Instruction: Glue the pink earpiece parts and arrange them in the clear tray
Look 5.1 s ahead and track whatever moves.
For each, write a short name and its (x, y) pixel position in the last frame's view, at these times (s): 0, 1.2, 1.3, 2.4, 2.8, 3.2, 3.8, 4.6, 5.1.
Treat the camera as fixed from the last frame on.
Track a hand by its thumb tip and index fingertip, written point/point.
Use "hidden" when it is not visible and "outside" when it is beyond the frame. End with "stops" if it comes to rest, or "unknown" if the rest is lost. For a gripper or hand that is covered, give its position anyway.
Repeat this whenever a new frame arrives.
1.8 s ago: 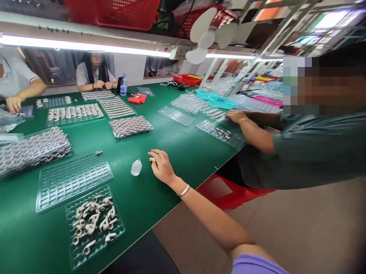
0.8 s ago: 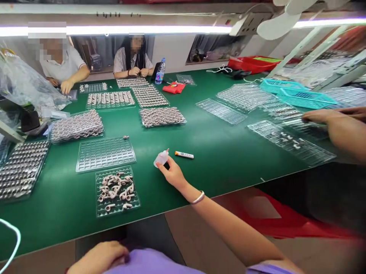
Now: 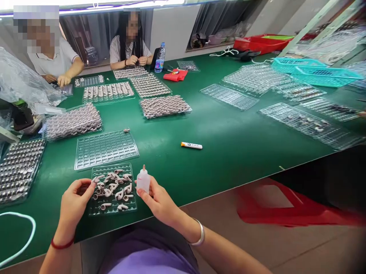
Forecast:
translucent glue squeeze bottle: (143, 182) (127, 182) (125, 182) (145, 197) (141, 213) (141, 216) (137, 221) stops
pink earpiece shell: (93, 183) (107, 188) (109, 189) (115, 218) (114, 222) stops
left hand: (96, 182)/(92, 183) (109, 193)/(106, 192) (111, 194)/(108, 192) (115, 225)/(116, 221) (114, 228)/(115, 228) (111, 230)/(113, 221) stops
right hand: (139, 190)/(137, 181) (118, 191)/(122, 177) (115, 194)/(119, 179) (141, 217)/(139, 189) (143, 232)/(139, 207) (143, 236)/(142, 212) (141, 238)/(136, 218) stops

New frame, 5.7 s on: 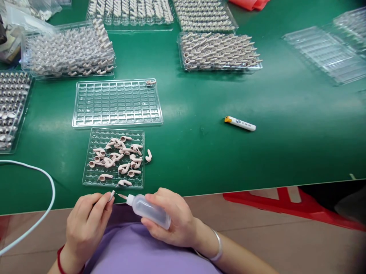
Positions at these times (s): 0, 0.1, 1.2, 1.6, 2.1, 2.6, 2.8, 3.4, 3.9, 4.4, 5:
translucent glue squeeze bottle: (149, 211) (154, 211) (143, 228) (143, 227) (142, 226) (180, 185) (168, 158) (148, 123) (146, 124) (201, 139) (163, 207)
pink earpiece shell: (112, 195) (112, 195) (130, 207) (131, 206) (132, 206) (134, 211) (140, 199) (138, 79) (136, 84) (143, 91) (143, 91)
pink earpiece shell: (149, 155) (149, 155) (149, 155) (149, 155) (149, 155) (149, 155) (149, 155) (149, 155) (149, 155) (149, 149) (121, 199)
left hand: (106, 199)/(110, 194) (106, 199)/(110, 193) (133, 207)/(135, 212) (134, 206)/(135, 212) (135, 205)/(136, 214) (131, 215)/(134, 213) (134, 201)/(138, 198) (136, 83)/(136, 85) (134, 85)/(135, 85) (148, 154)/(138, 153) (113, 202)/(119, 197)
right hand: (147, 219)/(146, 199) (152, 222)/(151, 198) (139, 211)/(140, 213) (139, 211)/(140, 212) (140, 209)/(140, 211) (158, 188)/(169, 178) (157, 165)/(162, 157) (149, 133)/(143, 121) (147, 133)/(143, 120) (182, 151)/(190, 139) (157, 220)/(163, 195)

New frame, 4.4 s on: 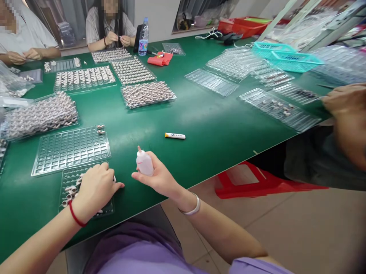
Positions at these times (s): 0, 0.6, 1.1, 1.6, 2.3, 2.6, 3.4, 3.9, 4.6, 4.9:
translucent glue squeeze bottle: (144, 163) (130, 227) (126, 239) (126, 239) (126, 239) (127, 239) (121, 253) (120, 251) (118, 248) (146, 203)
pink earpiece shell: (114, 180) (95, 231) (93, 232) (94, 233) (94, 233) (94, 233) (107, 238) (107, 236) (106, 235) (100, 223)
left hand: (119, 182)/(111, 185) (94, 239)/(96, 231) (92, 241)/(94, 232) (93, 241)/(93, 234) (94, 241)/(94, 234) (93, 241)/(94, 233) (113, 243)/(115, 250) (114, 240)/(116, 248) (113, 241)/(115, 247) (107, 227)/(106, 228)
right hand: (133, 175)/(140, 165) (128, 242)/(128, 216) (126, 251)/(119, 228) (126, 251)/(119, 229) (126, 251)/(120, 229) (128, 251)/(120, 228) (126, 240)/(117, 238) (122, 239)/(118, 237) (123, 239)/(117, 236) (132, 213)/(139, 199)

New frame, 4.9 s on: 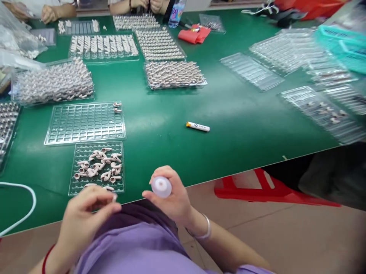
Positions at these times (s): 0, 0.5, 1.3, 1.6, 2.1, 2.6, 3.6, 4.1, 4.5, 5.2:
translucent glue squeeze bottle: (161, 186) (163, 170) (162, 170) (160, 169) (139, 163) (133, 204) (128, 213) (128, 214) (134, 217) (120, 229)
pink earpiece shell: (114, 198) (117, 114) (119, 119) stops
pink earpiece shell: hidden hidden (106, 147) (103, 147) (115, 159) (98, 205) (100, 205) (101, 204) (104, 219) (112, 215)
left hand: (118, 203)/(117, 203) (117, 114)/(119, 117) (106, 148)/(105, 149) (103, 148)/(102, 152) (114, 161)/(112, 161) (97, 210)/(98, 201) (94, 215)/(98, 204) (95, 215)/(98, 204) (105, 226)/(108, 219) (115, 218)/(117, 219)
right hand: (144, 194)/(154, 181) (147, 175)/(157, 166) (147, 175)/(157, 165) (145, 174)/(154, 165) (125, 171)/(134, 158) (131, 216)/(133, 193) (129, 224)/(122, 202) (129, 223)/(123, 201) (130, 225)/(124, 202) (124, 217)/(118, 216)

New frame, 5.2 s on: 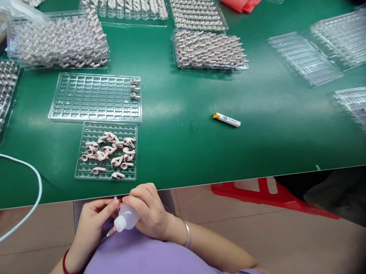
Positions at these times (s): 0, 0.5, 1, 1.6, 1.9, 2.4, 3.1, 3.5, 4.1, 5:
translucent glue squeeze bottle: (127, 218) (126, 217) (125, 217) (129, 217) (131, 221) (173, 162) (176, 162) stops
pink earpiece shell: (116, 200) (116, 199) (116, 199) (118, 200) (119, 204) (122, 215) (139, 221) (141, 224) (140, 222) (130, 215)
left hand: (119, 203)/(121, 203) (119, 202)/(120, 207) (120, 202)/(120, 209) (121, 202)/(124, 202) (121, 203)/(122, 204) (124, 208)/(126, 212) (140, 226)/(139, 240) (143, 230)/(141, 245) (142, 226)/(140, 242) (125, 218)/(133, 215)
right hand: (130, 205)/(124, 202) (128, 205)/(123, 202) (129, 205)/(124, 202) (131, 204)/(126, 202) (130, 207)/(126, 203) (156, 168)/(169, 154) (146, 221)/(141, 220) (146, 224)/(143, 227) (146, 228)/(145, 224) (152, 211)/(152, 208)

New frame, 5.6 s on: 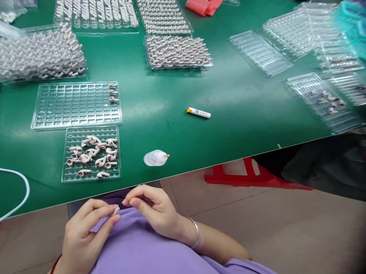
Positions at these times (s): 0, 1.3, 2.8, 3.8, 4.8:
pink earpiece shell: (116, 211) (106, 207) (104, 211) stops
left hand: (114, 216)/(118, 211) (109, 213)/(109, 209) (103, 215)/(105, 211) (102, 216)/(104, 212) (101, 218)/(103, 210)
right hand: (130, 201)/(126, 203) (118, 207)/(122, 212) (122, 227)/(120, 227) (125, 230)/(121, 230) (124, 226)/(120, 229)

